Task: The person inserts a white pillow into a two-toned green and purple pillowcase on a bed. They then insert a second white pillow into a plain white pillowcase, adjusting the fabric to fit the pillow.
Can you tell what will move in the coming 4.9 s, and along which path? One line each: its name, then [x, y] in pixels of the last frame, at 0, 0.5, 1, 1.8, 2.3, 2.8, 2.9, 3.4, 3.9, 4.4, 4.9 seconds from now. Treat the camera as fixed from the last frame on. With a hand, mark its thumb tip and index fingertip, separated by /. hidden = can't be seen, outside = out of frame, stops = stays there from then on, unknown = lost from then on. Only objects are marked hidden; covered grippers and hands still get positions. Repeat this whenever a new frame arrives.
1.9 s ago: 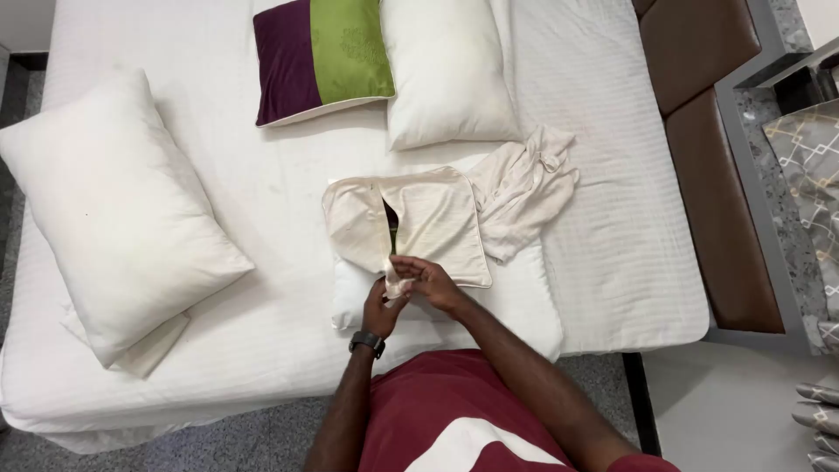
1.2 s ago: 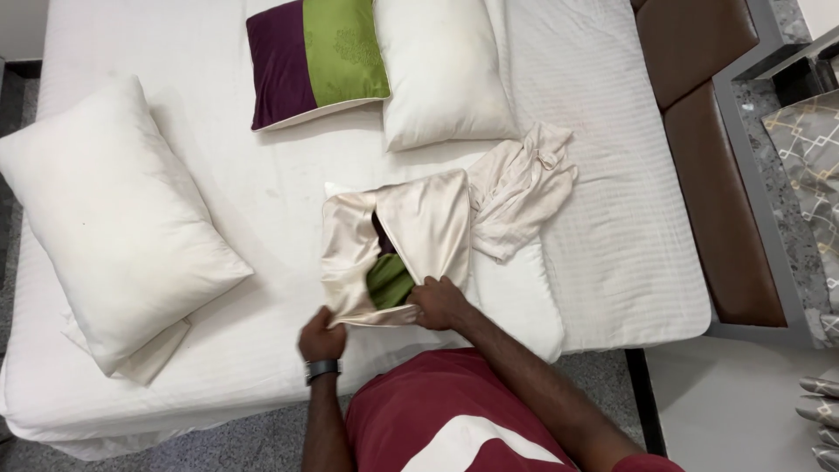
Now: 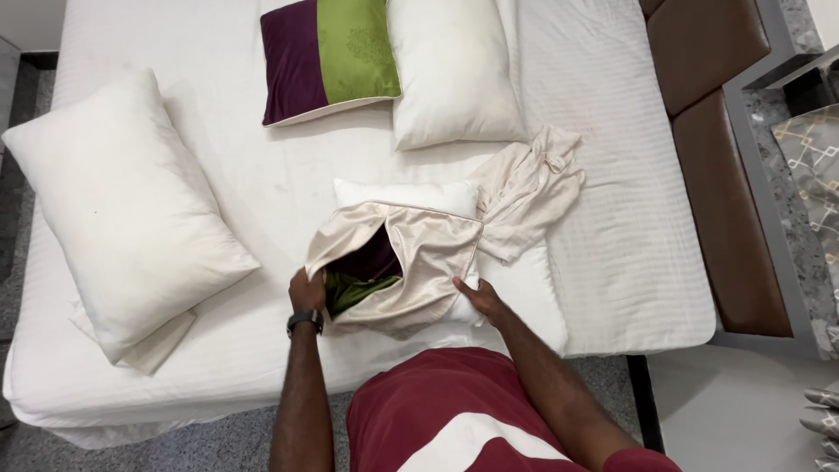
green and purple cushion cover with cream back: [391, 265] [381, 235] [271, 233] [348, 263] [346, 272] [334, 298] [330, 299] [328, 293] [339, 295] [339, 265] [356, 202]
small white cushion insert: [419, 201] [481, 237] [519, 218] [489, 263] [483, 261] [477, 267] [477, 267] [471, 265] [475, 270] [511, 223] [475, 276]
left hand: [319, 267]/[320, 270] [290, 201]/[304, 194] [239, 299]/[256, 274] [358, 276]/[368, 296] [331, 319]/[325, 319] [288, 346]/[275, 345] [312, 334]/[306, 332] [333, 305]/[329, 282] [325, 268]/[322, 264] [318, 212]/[313, 225] [411, 208]/[403, 222]
right hand: [454, 279]/[475, 283] [502, 231]/[504, 240] [522, 278]/[536, 269] [434, 324]/[430, 281] [449, 319]/[432, 272] [490, 266]/[494, 242] [522, 236]/[542, 217] [508, 232]/[536, 230] [498, 232]/[518, 231] [552, 224]/[556, 200] [457, 246]/[459, 243]

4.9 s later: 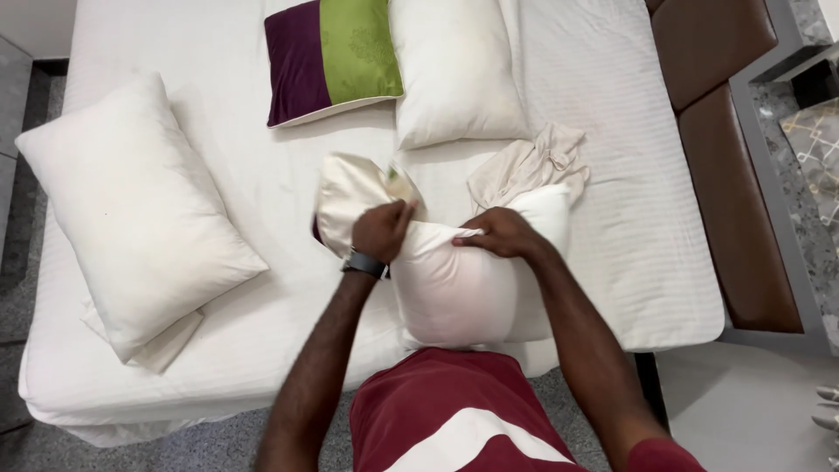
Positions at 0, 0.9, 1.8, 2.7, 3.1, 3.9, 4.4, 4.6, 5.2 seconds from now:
green and purple cushion cover with cream back: [357, 199] [383, 219] [386, 197] [367, 210] [376, 206] [371, 217] [372, 216] [374, 216] [371, 204]
small white cushion insert: [475, 273] [454, 262] [443, 239] [440, 221] [443, 244] [450, 243] [451, 255] [451, 257] [445, 252]
left hand: [411, 205]/[403, 219] [369, 276]/[349, 264] [377, 267]/[367, 261] [382, 282]/[380, 285] [392, 300]/[392, 299] [399, 315]/[396, 318] [386, 293]/[370, 281] [378, 292]/[357, 282] [368, 269]/[354, 264]
right hand: [457, 243]/[460, 240] [462, 220]/[464, 205] [453, 281]/[439, 248] [450, 243]/[426, 226] [379, 298]/[366, 271] [393, 268]/[391, 247] [492, 262]/[532, 255] [485, 283]/[510, 276] [486, 269]/[489, 284]

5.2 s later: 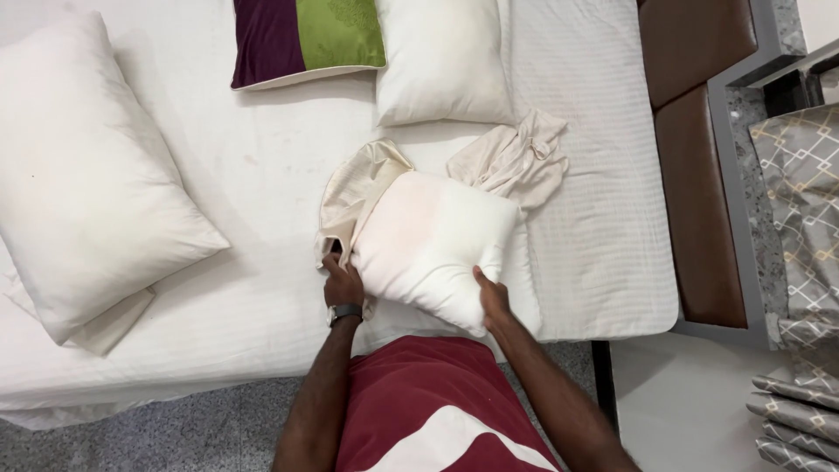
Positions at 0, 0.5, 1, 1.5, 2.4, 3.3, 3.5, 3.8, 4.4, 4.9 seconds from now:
green and purple cushion cover with cream back: [357, 194] [333, 177] [337, 191] [337, 199] [346, 205] [355, 229] [373, 218] [371, 211] [355, 160] [355, 158]
small white cushion insert: [435, 249] [394, 261] [375, 293] [374, 293] [383, 287] [381, 299] [388, 290] [393, 301] [369, 256] [376, 261]
left hand: [351, 263]/[336, 257] [314, 207]/[313, 204] [316, 208]/[309, 206] [325, 222]/[319, 220] [353, 249]/[333, 252] [323, 295]/[326, 304] [309, 287]/[304, 285] [387, 281]/[351, 246] [349, 246]/[322, 210] [363, 242]/[362, 206]
right hand: [474, 267]/[475, 281] [421, 295]/[411, 308] [351, 246]/[362, 218] [342, 234]/[339, 217] [393, 220]/[388, 196] [415, 232]/[414, 235] [425, 218]/[440, 214] [372, 246]/[380, 239] [394, 203]/[400, 169] [379, 210]/[379, 196]

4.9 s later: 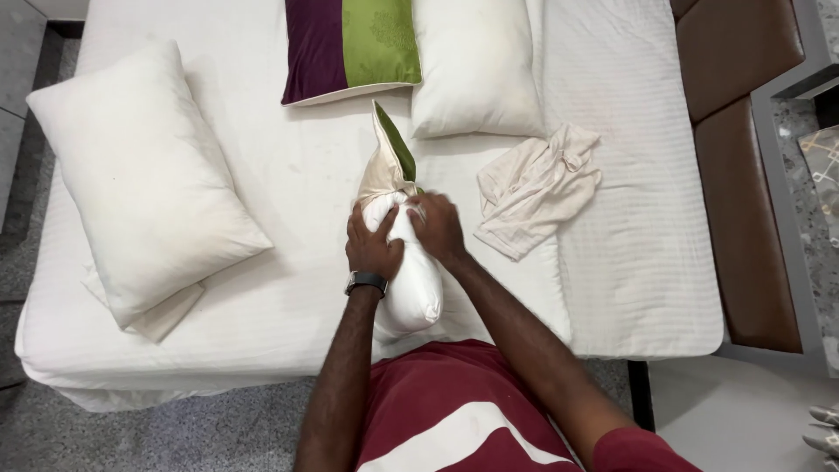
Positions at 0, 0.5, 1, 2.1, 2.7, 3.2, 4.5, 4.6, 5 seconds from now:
green and purple cushion cover with cream back: [389, 164] [400, 184] [379, 199] [352, 224] [352, 261] [355, 238] [380, 194] [376, 193] [386, 194]
small white cushion insert: [406, 262] [405, 269] [377, 284] [389, 291] [406, 334] [401, 307] [410, 262] [407, 261] [417, 257]
left hand: [395, 244]/[395, 209] [401, 231]/[391, 208] [357, 242]/[353, 235] [362, 293]/[351, 265] [377, 350]/[375, 345] [377, 301]/[352, 284] [374, 270]/[376, 287] [378, 273]/[380, 287] [392, 284]/[395, 286]
right hand: [411, 213]/[411, 200] [435, 242]/[434, 239] [433, 272]/[430, 254] [421, 264]/[409, 232] [432, 305]/[434, 296] [413, 290]/[415, 286] [402, 235]/[396, 201] [405, 230]/[398, 199] [410, 202]/[429, 176]

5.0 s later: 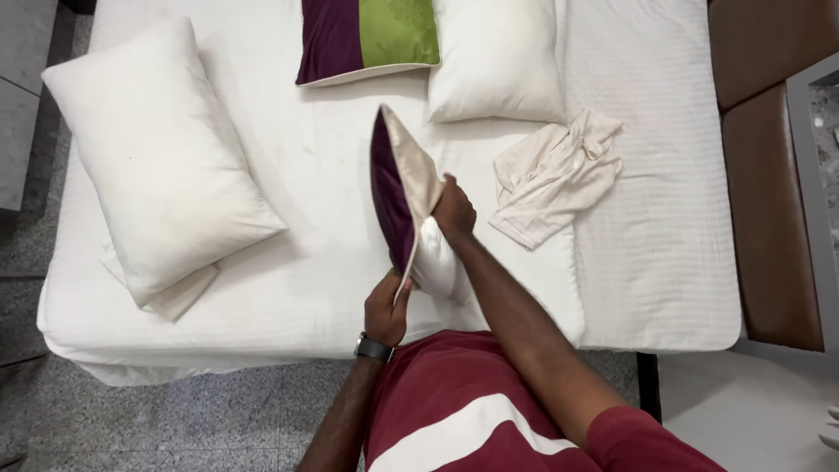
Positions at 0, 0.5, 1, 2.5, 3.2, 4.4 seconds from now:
green and purple cushion cover with cream back: [404, 190] [352, 216] [349, 209] [410, 156] [451, 170] [450, 255]
small white cushion insert: [433, 256] [374, 278] [365, 281] [418, 237] [441, 245] [419, 306]
left hand: [407, 283]/[410, 285] [338, 305]/[300, 306] [403, 306]/[377, 261] [431, 243]/[403, 200] [458, 237]/[460, 219] [379, 271]/[381, 269]
right hand: [427, 198]/[447, 172] [418, 262]/[418, 252] [396, 230]/[394, 226] [436, 216]/[441, 186] [471, 234]/[482, 204] [454, 311]/[446, 271]

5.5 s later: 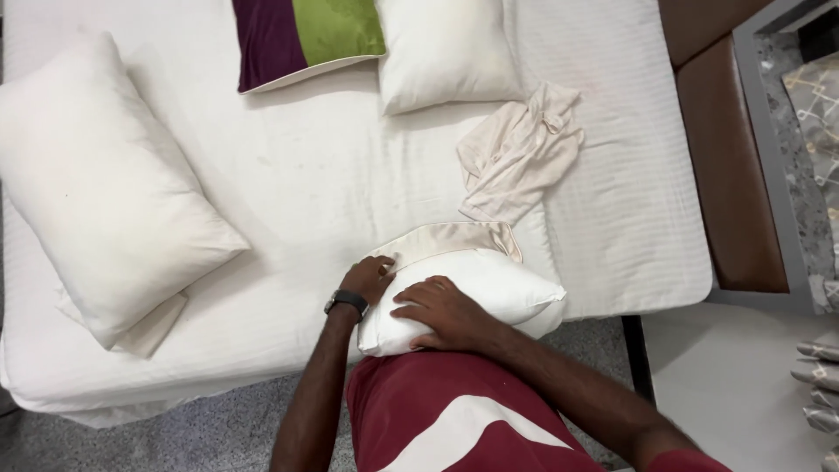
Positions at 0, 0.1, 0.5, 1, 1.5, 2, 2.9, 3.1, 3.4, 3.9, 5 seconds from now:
green and purple cushion cover with cream back: [439, 244] [442, 241] [432, 226] [405, 208] [403, 196] [393, 201] [384, 235] [373, 227] [372, 214] stops
small white cushion insert: [459, 291] [462, 289] [455, 265] [455, 229] [453, 216] [433, 235] [398, 266] [410, 249] [424, 233] [420, 229] [408, 240]
left hand: [393, 274]/[392, 263] [397, 272]/[393, 263] [381, 242]/[380, 237] [377, 245]/[373, 238] [380, 248]/[376, 231] [360, 245]/[357, 232] [392, 229]/[388, 235] [408, 231]/[396, 226] [403, 242]/[410, 218] [409, 245]/[385, 214] [388, 228]/[378, 219]
right hand: [413, 349]/[394, 315] [412, 343]/[391, 321] [398, 314]/[380, 305] [402, 253]/[394, 249] [402, 228]/[395, 224] [459, 217]/[474, 189] [419, 268]/[407, 251] [409, 257]/[407, 237] [425, 239]/[421, 224] [457, 205]/[451, 177] [431, 222]/[439, 202]

